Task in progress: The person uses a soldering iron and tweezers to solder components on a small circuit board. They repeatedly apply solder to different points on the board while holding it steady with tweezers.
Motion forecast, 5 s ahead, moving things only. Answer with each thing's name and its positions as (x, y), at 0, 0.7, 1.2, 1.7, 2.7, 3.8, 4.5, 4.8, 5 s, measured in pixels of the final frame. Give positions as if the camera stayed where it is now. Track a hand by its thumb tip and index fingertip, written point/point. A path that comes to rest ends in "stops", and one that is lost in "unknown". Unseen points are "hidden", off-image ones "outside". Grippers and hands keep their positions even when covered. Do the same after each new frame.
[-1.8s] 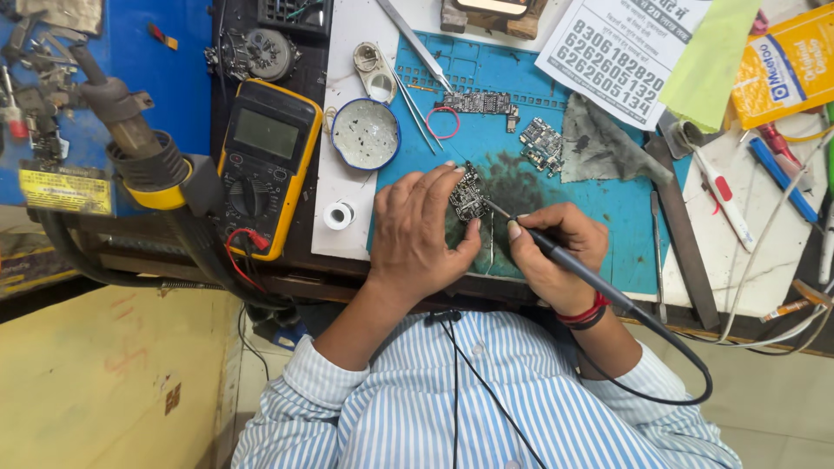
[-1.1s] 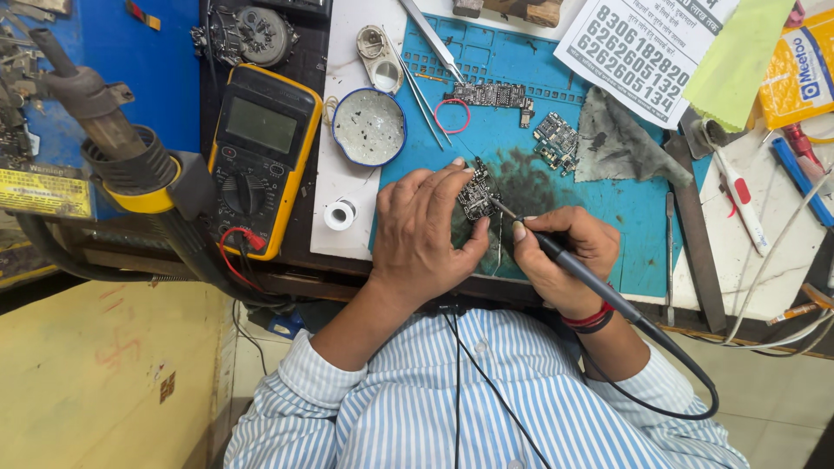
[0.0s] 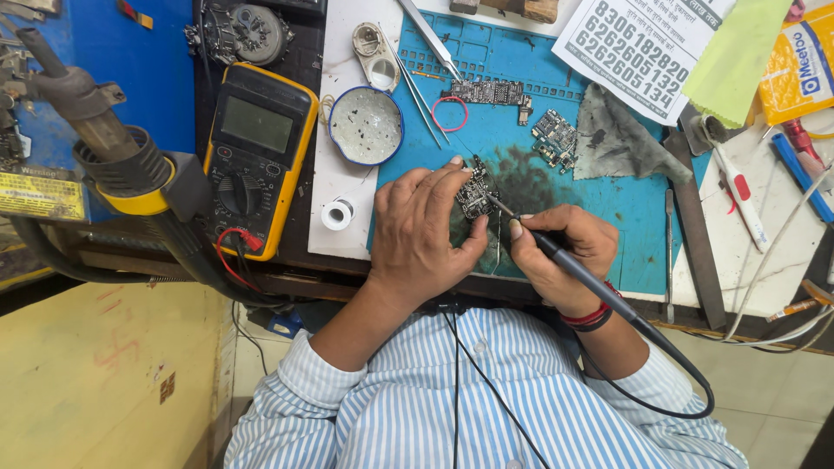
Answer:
left hand: (481, 220)/(464, 169) (480, 219)/(464, 168) (482, 218)/(465, 169) (484, 220)/(467, 172) (487, 227)/(472, 182) stops
right hand: (517, 224)/(527, 221) (516, 224)/(526, 221) (517, 223)/(527, 221) (533, 219)/(553, 216) (526, 228)/(533, 227) stops

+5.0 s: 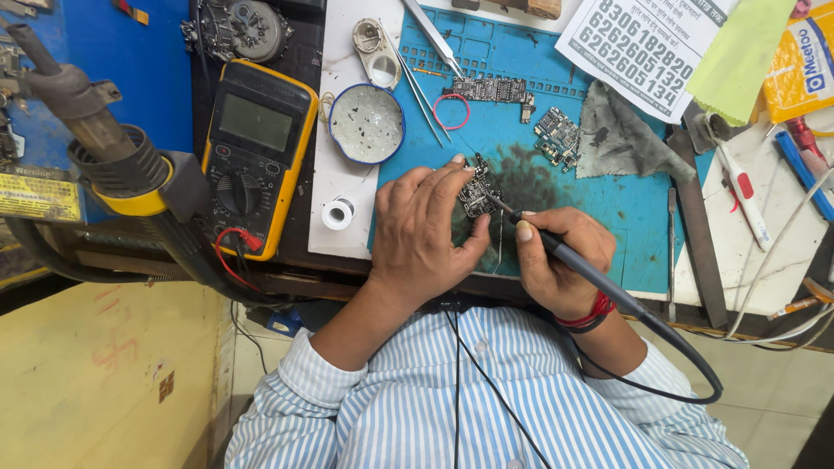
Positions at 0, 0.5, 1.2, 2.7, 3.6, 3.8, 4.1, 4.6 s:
black soldering iron: (584, 267) (582, 264) (587, 234) (633, 244) (612, 252) stops
small black circuit board: (474, 188) (474, 185) (472, 177) (480, 196) stops
right hand: (524, 221)/(531, 220) (523, 217)/(530, 216) (536, 204)/(544, 195) (567, 203)/(573, 215) (551, 213)/(561, 205) (545, 209)/(555, 208) (541, 211)/(552, 212) (537, 210)/(550, 212)

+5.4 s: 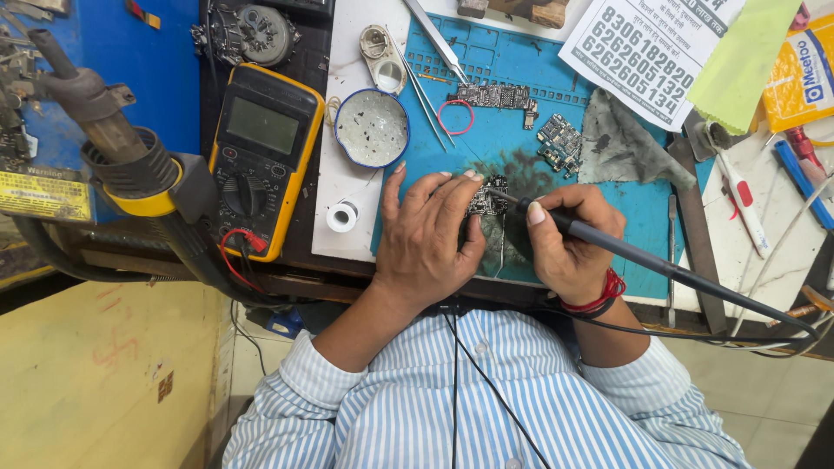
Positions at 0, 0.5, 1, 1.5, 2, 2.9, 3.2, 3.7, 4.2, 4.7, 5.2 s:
black soldering iron: (601, 238) (602, 238) (603, 235) (602, 233) (601, 232) (636, 244) (603, 244) (599, 248) (642, 213) (601, 255) (603, 236)
small black circuit board: (485, 197) (486, 195) (487, 191) (486, 189) (485, 188) (481, 178) stops
flat steel tweezers: (434, 35) (434, 35) (434, 35) (434, 35) (434, 35) (434, 35) outside outside (546, 177) (533, 208) (340, 138)
left hand: (475, 217)/(475, 177) (476, 217)/(476, 175) (477, 213)/(476, 173) (476, 212)/(476, 171) (476, 211)/(476, 168) (445, 133)/(459, 98) outside (431, 4)/(430, 6) (471, 197)/(475, 183) (499, 230)/(511, 196) (395, 143)/(387, 126)
right hand: (535, 203)/(546, 205) (537, 200)/(548, 203) (537, 200)/(549, 201) (536, 199)/(548, 200) (534, 196)/(546, 199) (569, 189)/(580, 193) (555, 189)/(566, 187) (563, 190)/(565, 176) (594, 171)/(626, 145) (544, 218)/(585, 199) (570, 202)/(598, 179)

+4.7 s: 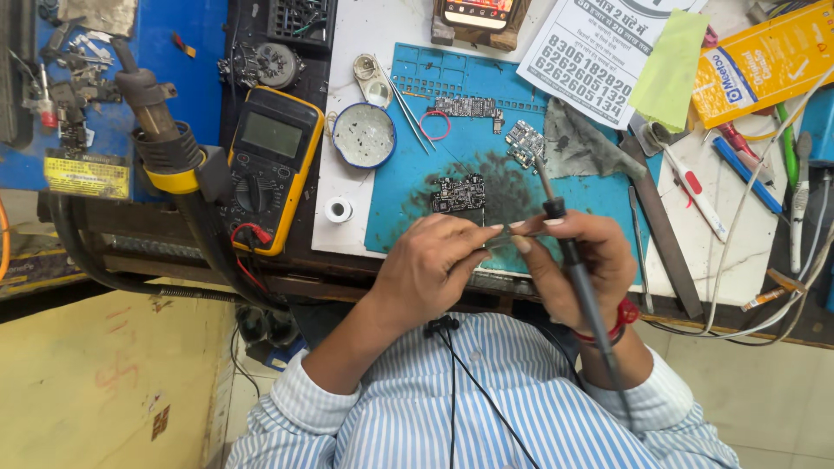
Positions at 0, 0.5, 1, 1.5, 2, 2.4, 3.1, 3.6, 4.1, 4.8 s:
black soldering iron: (577, 274) (579, 259) (576, 264) (574, 266) (581, 268) (567, 262) (568, 267) (562, 265) stops
flat steel tweezers: (508, 228) (342, 179) (338, 188) (340, 186) (324, 192) (366, 201) (421, 213) stops
left hand: (485, 258)/(493, 226) (388, 185)/(380, 171) (373, 174)/(365, 160) (374, 172)/(366, 158) (362, 174)/(356, 164) (411, 193)/(407, 187) (453, 210)/(451, 204) stops
right hand: (524, 245)/(557, 224) (547, 231)/(568, 208) (546, 231)/(563, 212) (543, 232)/(559, 213) (558, 239)/(571, 208) (526, 224)/(537, 207) (516, 234)/(525, 225) (506, 231)/(514, 225) stops

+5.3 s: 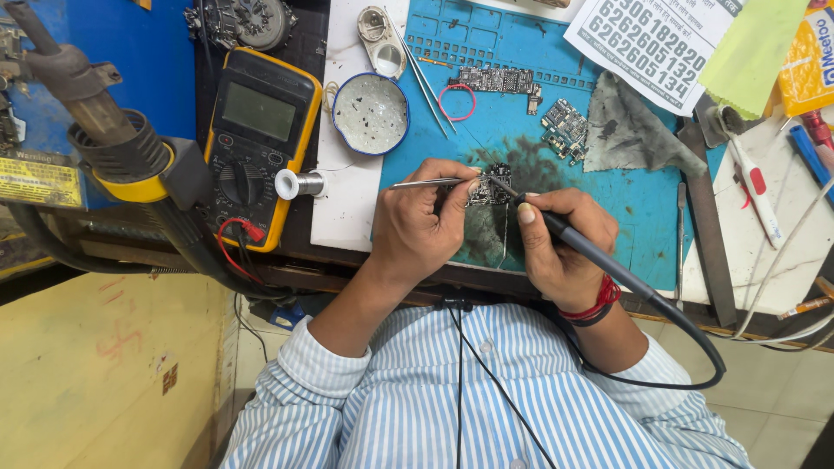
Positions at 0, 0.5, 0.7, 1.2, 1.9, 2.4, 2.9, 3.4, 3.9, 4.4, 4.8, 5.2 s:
black soldering iron: (585, 246) (586, 247) (586, 247) (588, 247) (590, 248) (591, 249) (590, 249) (587, 250) (590, 250) (594, 239) (529, 198) (646, 170)
flat steel tweezers: (438, 184) (439, 185) (436, 183) (438, 184) (440, 185) (440, 185) (440, 185) (439, 186) (440, 186) (417, 171) (402, 149) (417, 142)
left hand: (472, 179)/(470, 175) (473, 180)/(469, 173) (472, 180)/(468, 173) (473, 181)/(468, 174) (475, 181)/(469, 174) (476, 181)/(470, 174) (475, 180)/(469, 173) (475, 181)/(470, 174) (477, 182)/(471, 175) (463, 164)/(457, 154) (451, 142)/(445, 129) (467, 142)/(459, 130)
right hand: (525, 203)/(534, 201) (526, 203)/(535, 201) (527, 203)/(535, 201) (528, 205)/(536, 202) (529, 204)/(538, 203) (529, 205)/(539, 204) (529, 205)/(538, 203) (528, 205)/(538, 203) (533, 207)/(542, 205) (548, 193)/(559, 176) (510, 183)/(510, 144) (635, 145)/(654, 116)

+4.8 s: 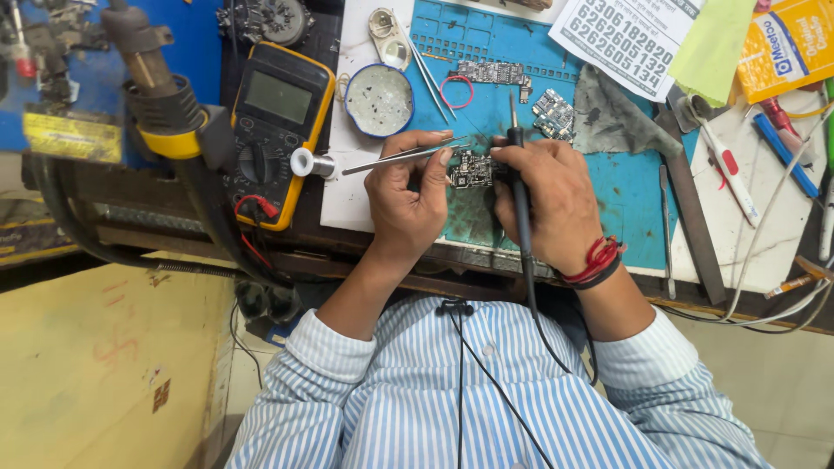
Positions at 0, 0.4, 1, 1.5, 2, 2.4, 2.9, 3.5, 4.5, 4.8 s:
black soldering iron: (520, 202) (626, 171) (608, 245) (604, 257) (601, 268) stops
flat steel tweezers: (401, 156) (415, 151) (442, 179) (441, 196) stops
left hand: (446, 150)/(440, 138) (461, 150)/(454, 139) (480, 184)/(470, 179) (480, 197)/(469, 197) stops
right hand: (502, 189)/(501, 151) (614, 148)/(629, 125) (566, 213)/(575, 207) (578, 238)/(581, 221) (575, 240)/(573, 238) (572, 238)/(572, 236) stops

